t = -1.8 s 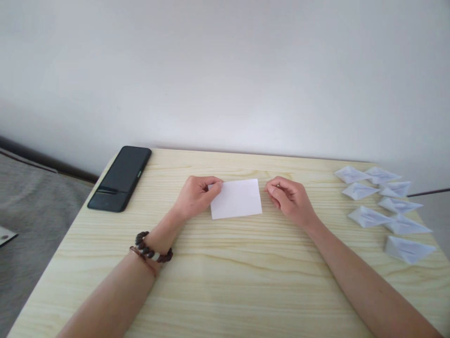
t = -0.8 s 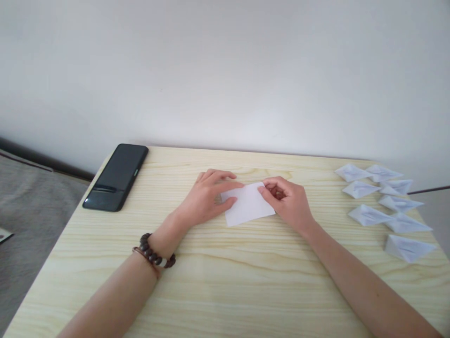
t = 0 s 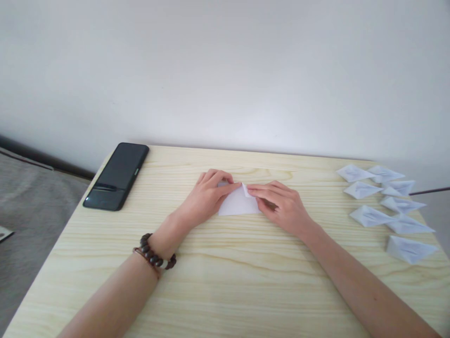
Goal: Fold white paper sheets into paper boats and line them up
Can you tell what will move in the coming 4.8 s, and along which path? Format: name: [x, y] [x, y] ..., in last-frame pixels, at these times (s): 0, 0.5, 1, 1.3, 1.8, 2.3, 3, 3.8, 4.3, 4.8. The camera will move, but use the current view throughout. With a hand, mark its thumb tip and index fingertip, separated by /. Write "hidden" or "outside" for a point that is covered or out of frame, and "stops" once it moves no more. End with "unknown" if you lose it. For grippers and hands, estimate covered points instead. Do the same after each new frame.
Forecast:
white folded paper sheet: [239, 200] [238, 199] [238, 200] [238, 200] [238, 200] [238, 200] [240, 200] [242, 201] [243, 200] [251, 198]
left hand: [231, 191]/[242, 186] [228, 190]/[240, 184] [227, 190]/[243, 185] [227, 190]/[243, 185] [227, 191]/[240, 184] [229, 192]/[241, 185] [231, 193]/[243, 186] [244, 195]/[241, 188] [244, 195]/[241, 187] [240, 190]/[239, 188]
right hand: [260, 198]/[246, 193] [256, 204]/[242, 199] [258, 204]/[242, 199] [258, 204]/[242, 199] [257, 204]/[243, 199] [257, 204]/[244, 199] [267, 216]/[254, 205] [259, 201]/[249, 195] [272, 214]/[259, 207] [268, 213]/[260, 203]

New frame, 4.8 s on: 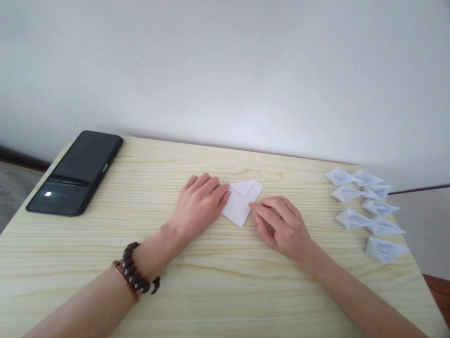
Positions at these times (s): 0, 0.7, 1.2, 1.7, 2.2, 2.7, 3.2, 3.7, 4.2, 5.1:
white folded paper sheet: [241, 201] [248, 193] [245, 187] [244, 187] [244, 188] stops
left hand: [230, 193]/[228, 190] [228, 201]/[235, 195] [235, 204]/[238, 202] [236, 208]/[242, 203] [236, 210]/[243, 205] [234, 210]/[243, 206] [236, 210]/[245, 205] [238, 215]/[246, 206] [237, 215]/[245, 207] [236, 221]/[240, 216]
right hand: [258, 218]/[250, 207] [246, 215]/[244, 202] [259, 200]/[254, 203] [256, 194]/[257, 199] [258, 193]/[259, 196] [256, 194]/[259, 198] [257, 194]/[259, 199] [256, 196]/[258, 188] [259, 201]/[258, 187] [254, 201]/[255, 187]

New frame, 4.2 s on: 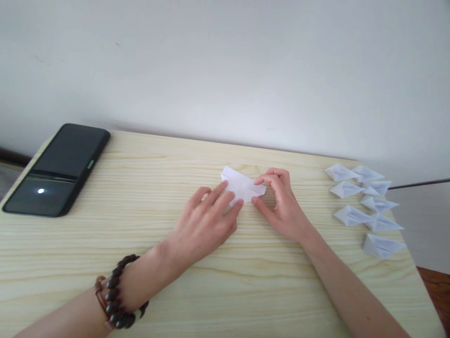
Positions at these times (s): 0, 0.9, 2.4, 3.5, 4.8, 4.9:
white folded paper sheet: [242, 187] [242, 189] [239, 194] [241, 198] stops
left hand: [234, 214]/[241, 205] [233, 220]/[237, 215] [232, 209]/[237, 204] [226, 194]/[234, 187] [216, 219]/[228, 206] [216, 219]/[228, 206]
right hand: [256, 199]/[255, 184] [252, 198]/[253, 184] [246, 198]/[247, 175] [250, 196]/[243, 190] [261, 208]/[241, 195] [259, 209]/[237, 197]

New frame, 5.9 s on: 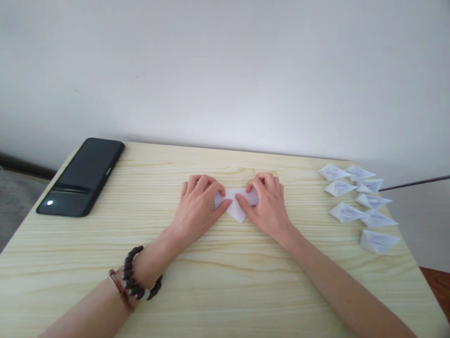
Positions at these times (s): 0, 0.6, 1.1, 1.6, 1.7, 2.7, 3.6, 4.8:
left hand: [227, 199]/[223, 193] [225, 201]/[222, 193] [225, 198]/[227, 188] [226, 201]/[224, 195] [226, 200]/[223, 198] [224, 199]/[229, 197] [223, 197]/[226, 204] [226, 197]/[224, 206]
right hand: [240, 195]/[248, 191] [264, 192]/[255, 185] [238, 201]/[238, 183] [235, 204]/[235, 186] [234, 203]/[234, 192] [241, 197]/[247, 208] [242, 194]/[253, 206] [242, 194]/[252, 205]

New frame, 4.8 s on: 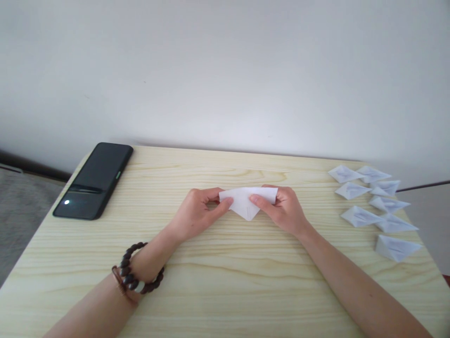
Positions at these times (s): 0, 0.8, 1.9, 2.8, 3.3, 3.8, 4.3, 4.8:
left hand: [234, 201]/[231, 210] [226, 205]/[236, 208] [233, 207]/[238, 204] [230, 199]/[232, 196] [232, 198]/[231, 192] [233, 199]/[231, 194] [228, 195]/[229, 191] [232, 197]/[230, 190]
right hand: [250, 197]/[260, 209] [251, 197]/[254, 207] [251, 200]/[259, 213] [252, 201]/[262, 214] [252, 201]/[253, 199] [252, 201]/[256, 207] [254, 195]/[257, 203] [252, 196]/[255, 201]

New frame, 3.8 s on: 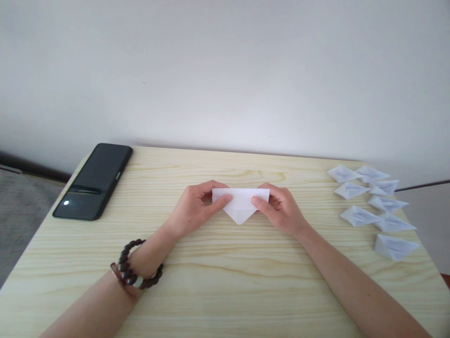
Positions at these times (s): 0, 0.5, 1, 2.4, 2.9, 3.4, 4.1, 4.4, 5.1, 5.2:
white folded paper sheet: [240, 203] [241, 198] [240, 198] [241, 205] [238, 203] [236, 194] [235, 190] stops
left hand: [232, 199]/[231, 195] [227, 195]/[228, 192] [231, 198]/[229, 190] [233, 202]/[236, 200] [223, 203]/[234, 196] [222, 199]/[231, 199] [224, 197]/[228, 197] [225, 194]/[227, 189] stops
right hand: [252, 201]/[256, 207] [253, 195]/[256, 203] [252, 197]/[254, 202] [248, 202]/[249, 207] [257, 197]/[247, 194] [253, 199]/[247, 200] [251, 196]/[250, 198] [250, 193]/[244, 188] stops

